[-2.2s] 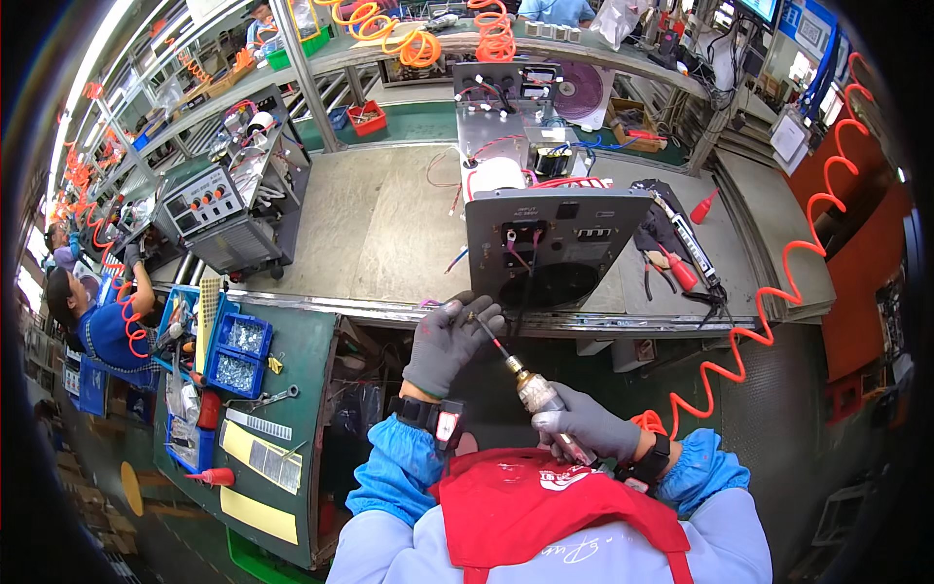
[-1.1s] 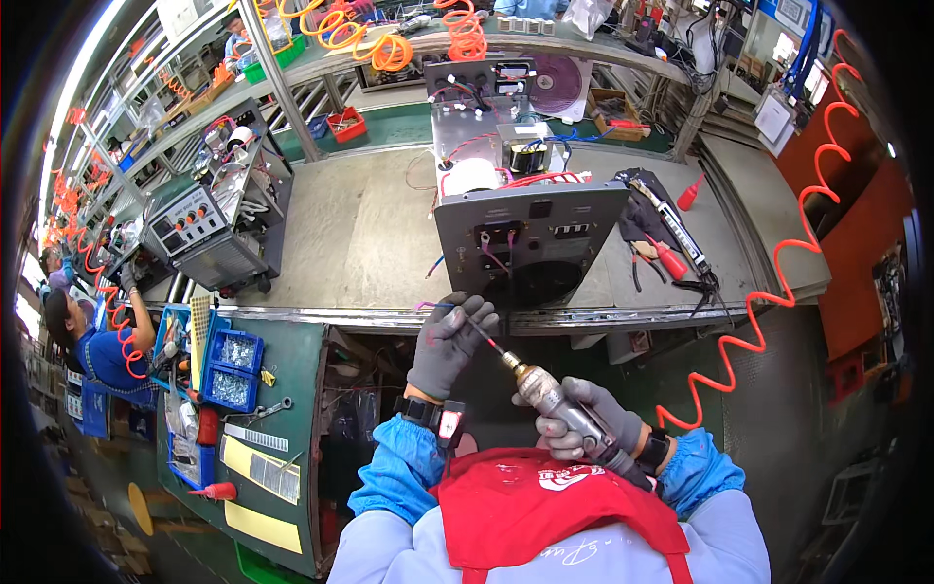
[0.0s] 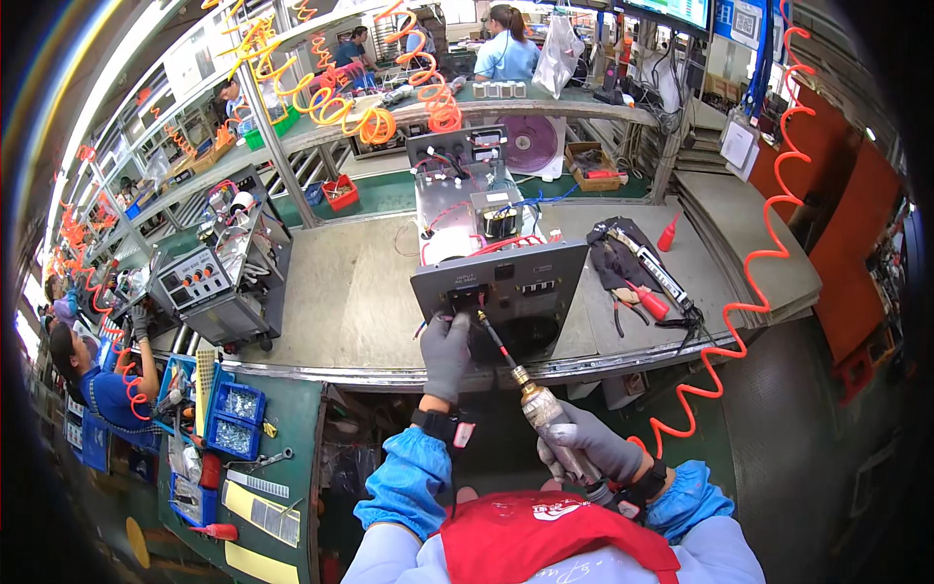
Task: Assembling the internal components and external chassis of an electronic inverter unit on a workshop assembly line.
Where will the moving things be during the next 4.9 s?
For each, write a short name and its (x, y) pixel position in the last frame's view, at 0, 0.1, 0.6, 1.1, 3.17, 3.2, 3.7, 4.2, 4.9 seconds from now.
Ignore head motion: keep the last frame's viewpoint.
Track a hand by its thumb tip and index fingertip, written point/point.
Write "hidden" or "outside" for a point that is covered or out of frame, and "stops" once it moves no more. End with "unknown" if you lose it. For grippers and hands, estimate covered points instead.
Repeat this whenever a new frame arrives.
pneumatic screwdriver: (547, 416) (543, 415) (533, 415) (518, 399) (494, 439) (496, 439) (501, 441) (503, 436) (517, 423)
black wire with purple sleeve: (423, 327) (422, 327) (421, 329) hidden (419, 344) (420, 344) (421, 344) (427, 344) (446, 328)
left hand: (463, 311)/(465, 320) (463, 317)/(468, 326) (472, 321)/(479, 317) (473, 307)/(476, 324) (423, 340)/(440, 329) (425, 341)/(441, 331) (434, 344)/(442, 330) (436, 347)/(444, 331) (450, 335)/(459, 337)
right hand: (552, 432)/(536, 420) (548, 431)/(533, 420) (537, 428)/(525, 421) (521, 407)/(511, 403) (496, 460)/(497, 445) (498, 459)/(498, 444) (502, 462)/(501, 441) (515, 449)/(504, 444) (530, 444)/(516, 432)

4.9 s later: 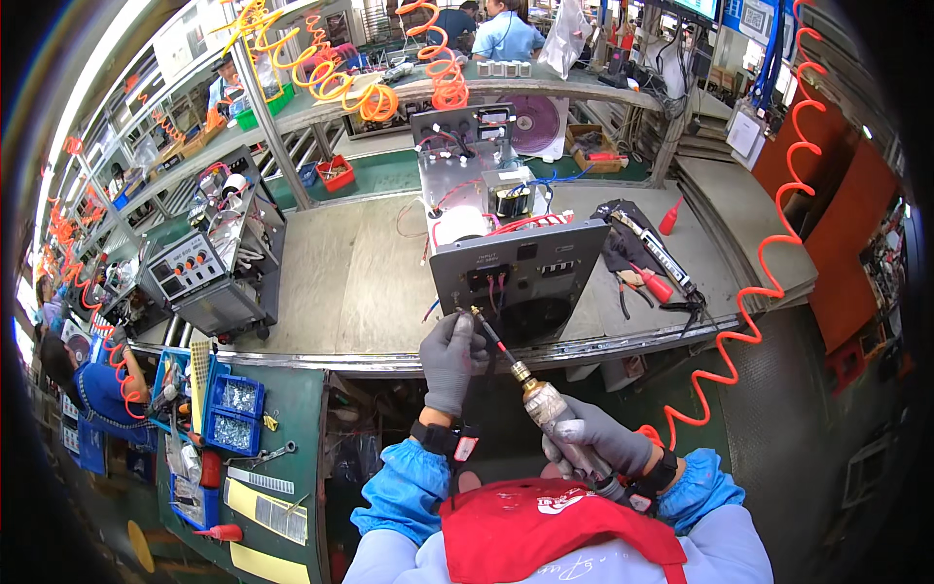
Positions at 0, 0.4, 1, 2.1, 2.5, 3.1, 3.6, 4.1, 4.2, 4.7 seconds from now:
pneumatic screwdriver: (549, 409) (546, 407) (532, 383) (528, 397) (688, 342) (696, 269) (693, 250) stops
gray metal inverter chassis: (490, 219) (490, 219) (490, 219) (490, 219) (490, 234) (507, 220) (518, 214) (523, 225) (512, 217) (483, 253)
black wire with purple sleeve: (461, 311) (466, 312) (477, 289) hidden hidden hidden hidden hidden hidden hidden
left hand: (466, 318)/(474, 320) (473, 314)/(480, 316) (480, 293)/(486, 297) (482, 297)/(483, 298) (433, 298)/(432, 293) (470, 215)/(445, 207) (508, 199)/(482, 186) (443, 256)/(414, 239) (420, 265)/(404, 252) (612, 336)/(593, 289)
right hand: (560, 429)/(540, 417) (555, 424)/(537, 415) (531, 400)/(521, 388) (516, 431)/(514, 399) (672, 334)/(674, 329) (686, 273)/(686, 268) (655, 218)/(662, 213) (574, 240)/(576, 216) (575, 235)/(573, 223) (634, 202)/(637, 194)

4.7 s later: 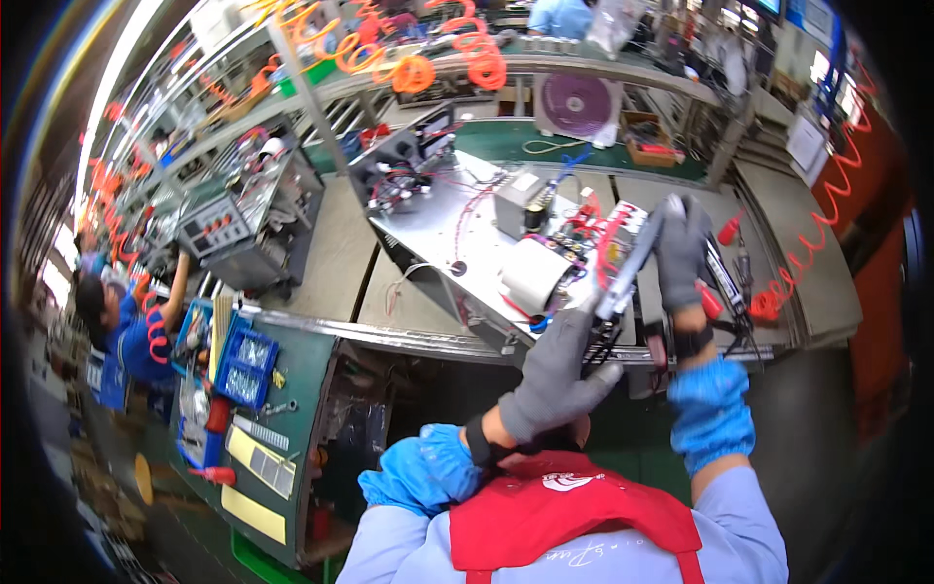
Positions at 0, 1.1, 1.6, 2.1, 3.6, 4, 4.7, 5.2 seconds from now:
gray metal inverter chassis: (499, 241) (524, 210) (533, 240) stops
red squeeze bottle: (709, 301) (709, 301) (709, 301) (707, 315) (499, 302) (487, 311) (447, 290) (445, 313)
left hand: (609, 361)/(594, 303) (393, 215)/(373, 214) (450, 423)/(453, 425) (579, 383)/(571, 386) (494, 308)/(503, 316) (487, 324)/(493, 326) (441, 296)/(451, 299) (444, 325)/(452, 334)
right hand: (668, 205)/(674, 196) (629, 210)/(648, 207) (700, 321)/(709, 314) (707, 322)/(707, 327) (503, 303)/(508, 320) (492, 313)/(494, 329) (453, 290)/(455, 303) (451, 313)/(457, 330)

